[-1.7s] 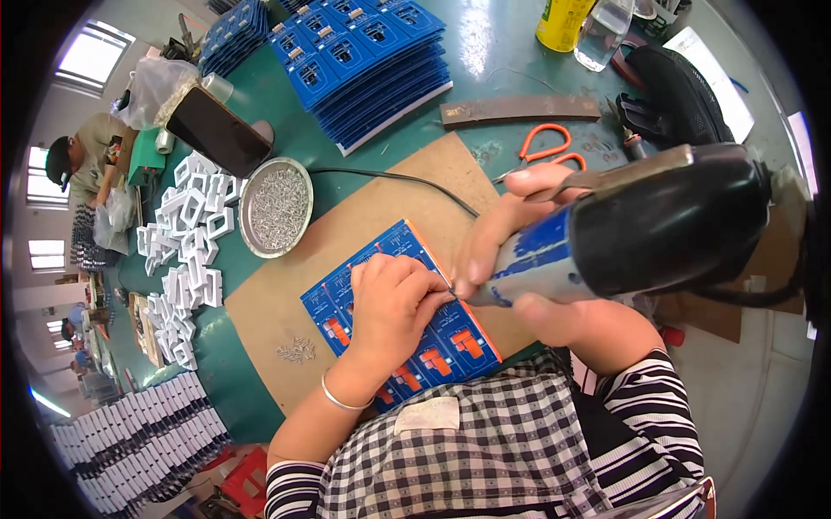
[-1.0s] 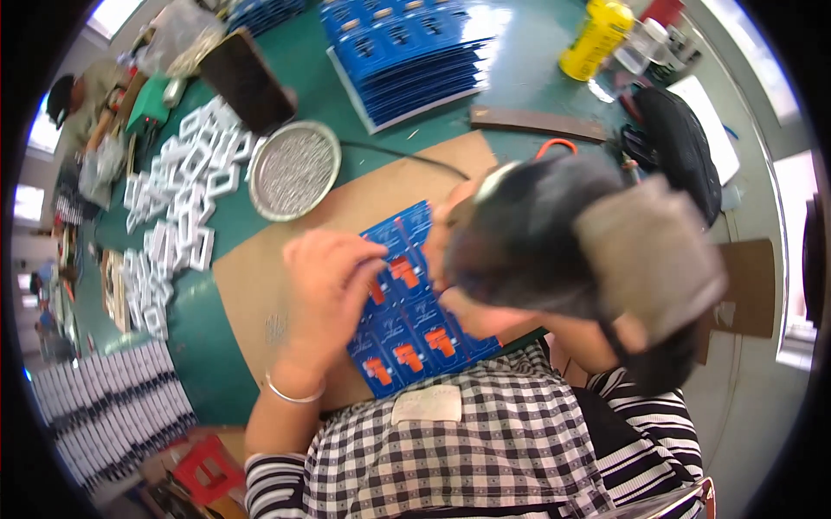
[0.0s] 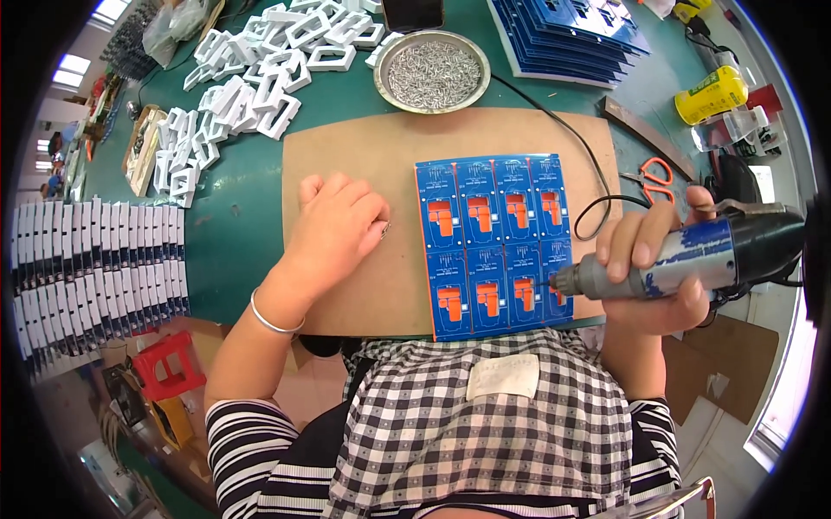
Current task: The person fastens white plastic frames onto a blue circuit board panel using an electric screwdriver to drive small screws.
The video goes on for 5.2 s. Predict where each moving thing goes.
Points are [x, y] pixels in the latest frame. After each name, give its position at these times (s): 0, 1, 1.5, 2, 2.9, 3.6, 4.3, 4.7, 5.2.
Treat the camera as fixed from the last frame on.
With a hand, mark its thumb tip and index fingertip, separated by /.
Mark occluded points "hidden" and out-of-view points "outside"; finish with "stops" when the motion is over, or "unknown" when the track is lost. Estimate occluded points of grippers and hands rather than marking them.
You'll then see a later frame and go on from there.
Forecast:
electric screwdriver: [682, 257] [612, 305] [552, 323] [493, 321] [713, 276] [682, 226] [683, 287] [597, 311] [561, 327]
left hand: [372, 222]/[379, 218] [431, 292]/[430, 287] [440, 293]/[437, 284] [406, 265]/[400, 253] [387, 225]/[387, 221] [378, 237]/[379, 232] [434, 293]/[437, 284] [440, 295]/[442, 284] [451, 302]/[448, 280]
right hand: [701, 294]/[693, 168] [537, 356]/[591, 194] [473, 349]/[520, 197] [438, 358]/[461, 239] [691, 271]/[718, 208] [669, 224]/[683, 163] [701, 320]/[727, 203] [547, 370]/[594, 199] [476, 354]/[526, 226]

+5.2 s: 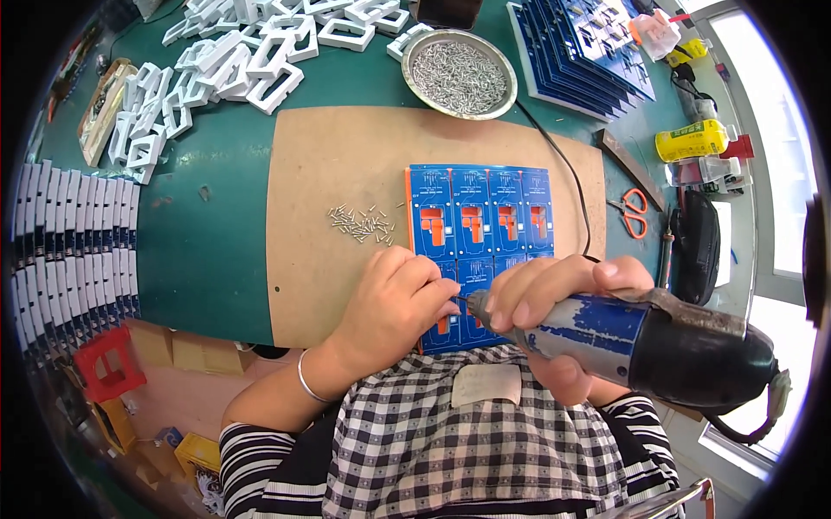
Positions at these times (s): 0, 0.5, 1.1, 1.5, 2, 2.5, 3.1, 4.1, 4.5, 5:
electric screwdriver: [626, 341] [601, 345] [658, 283] [663, 287] [662, 295] [660, 293] [667, 309] [611, 353] [620, 242] [662, 285]
small silver screw: hidden hidden hidden hidden [421, 280] [449, 305] [458, 299] hidden hidden hidden
left hand: [447, 313]/[450, 292] [444, 313]/[447, 272] [386, 209]/[388, 200] [380, 201]/[380, 200] [404, 288]/[412, 272] [434, 306]/[439, 298] [441, 300]/[449, 292] [352, 245]/[358, 232] [360, 209]/[366, 203] [350, 204]/[353, 201]
right hand: [525, 370]/[613, 258] [498, 365]/[559, 262] [681, 302]/[673, 210] [667, 316]/[666, 216] [665, 323]/[661, 232] [661, 328]/[661, 231] [652, 349]/[665, 223] [485, 374]/[566, 286] [647, 257]/[612, 171] [646, 283]/[659, 231]

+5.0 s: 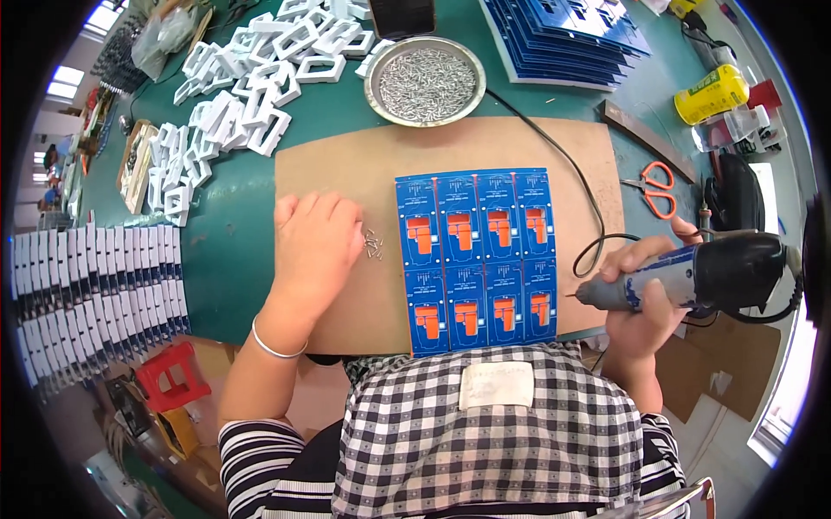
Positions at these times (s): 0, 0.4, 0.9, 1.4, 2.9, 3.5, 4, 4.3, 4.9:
electric screwdriver: [678, 278] [671, 250] [676, 274] [674, 255] [641, 317] [605, 340] [609, 212] [605, 226] [603, 279]
left hand: [352, 223]/[352, 220] [338, 233]/[336, 232] [372, 234]/[372, 224] [345, 227]/[345, 219] [462, 300]/[459, 293] [448, 310]/[447, 289] [456, 318]/[458, 299] [455, 319]/[459, 301] [457, 312]/[457, 296]
right hand: [652, 278]/[675, 210] [657, 255]/[678, 179] [671, 280]/[678, 205] [628, 254]/[663, 174] [574, 376]/[622, 220] [487, 356]/[535, 256] [582, 232]/[572, 143] [516, 312]/[549, 176] [538, 355]/[538, 205]

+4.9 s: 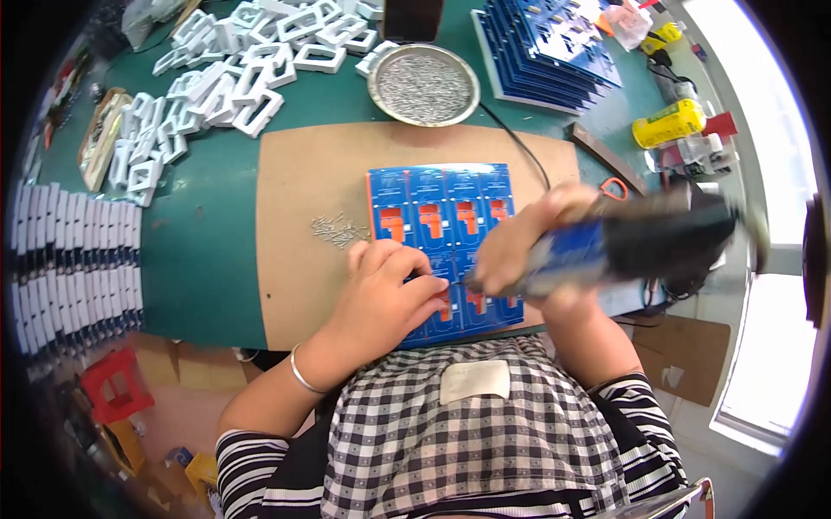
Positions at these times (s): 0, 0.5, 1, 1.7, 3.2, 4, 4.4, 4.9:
electric screwdriver: [604, 249] [661, 274] [660, 280] [657, 280] [639, 299] [631, 244] [664, 270] [670, 272]
left hand: [435, 306]/[437, 290] [369, 245]/[373, 235] [337, 236]/[338, 241] [413, 280]/[424, 272] [468, 298]/[471, 285] [357, 235]/[362, 229] [420, 283]/[435, 276] [475, 293]/[485, 284]
right hand: [553, 318]/[550, 193] [681, 292]/[686, 219] [669, 305]/[682, 226] [676, 313]/[680, 223] [556, 341]/[605, 232] [649, 257]/[627, 178] [681, 288]/[669, 210] [676, 291]/[666, 213]

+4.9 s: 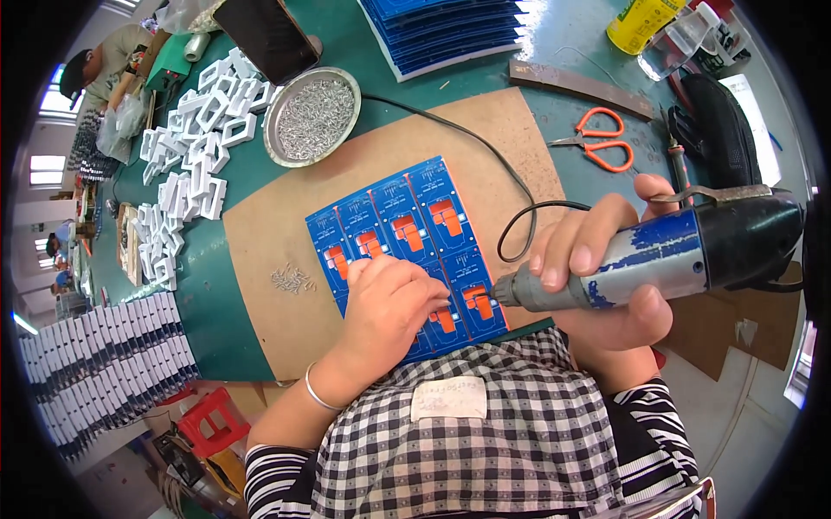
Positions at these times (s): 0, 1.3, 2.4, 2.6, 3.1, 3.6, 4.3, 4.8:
electric screwdriver: [656, 257] [481, 355] [673, 283] [671, 278] [636, 299] [571, 343] [582, 198] [691, 250]
left hand: [436, 303]/[439, 294] [298, 278]/[291, 270] [443, 304]/[446, 294] [447, 300]/[450, 291] [455, 296]/[453, 282] [448, 297]/[444, 280] [316, 279]/[317, 274] [389, 290]/[385, 283]
right hand: [663, 295]/[637, 146] [432, 384]/[453, 259] [673, 341]/[681, 174] [654, 336]/[663, 168] [551, 375]/[579, 186] [445, 348]/[457, 268] [619, 205]/[557, 102] [702, 282]/[683, 150]

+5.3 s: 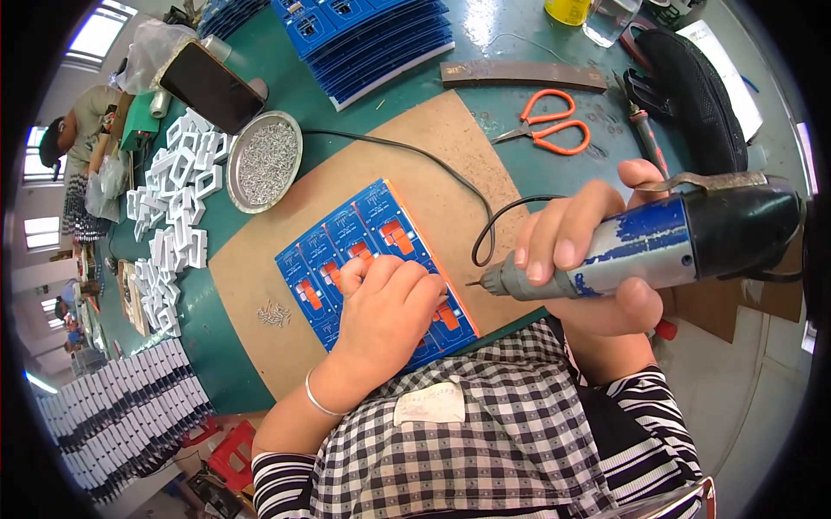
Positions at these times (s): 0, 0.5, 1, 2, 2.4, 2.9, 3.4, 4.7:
electric screwdriver: [647, 247] [608, 278] [566, 257] [609, 243] [615, 312] [589, 298] [612, 251] [602, 250]
blue circuit board panel on orange jig: [375, 280] [375, 280] [376, 281] [358, 279] stops
left hand: [432, 298]/[437, 288] [441, 297]/[440, 284] [405, 320]/[394, 290] [294, 307]/[293, 301] [281, 314]/[276, 316] [294, 316]/[289, 311] [285, 300]/[282, 297] [279, 323]/[278, 313]
right hand: [653, 293]/[624, 129] [497, 331]/[519, 182] [443, 319]/[444, 204] [651, 254]/[604, 120] [601, 359]/[579, 203] [572, 328]/[566, 205] [630, 258]/[607, 170] [611, 250]/[595, 173]

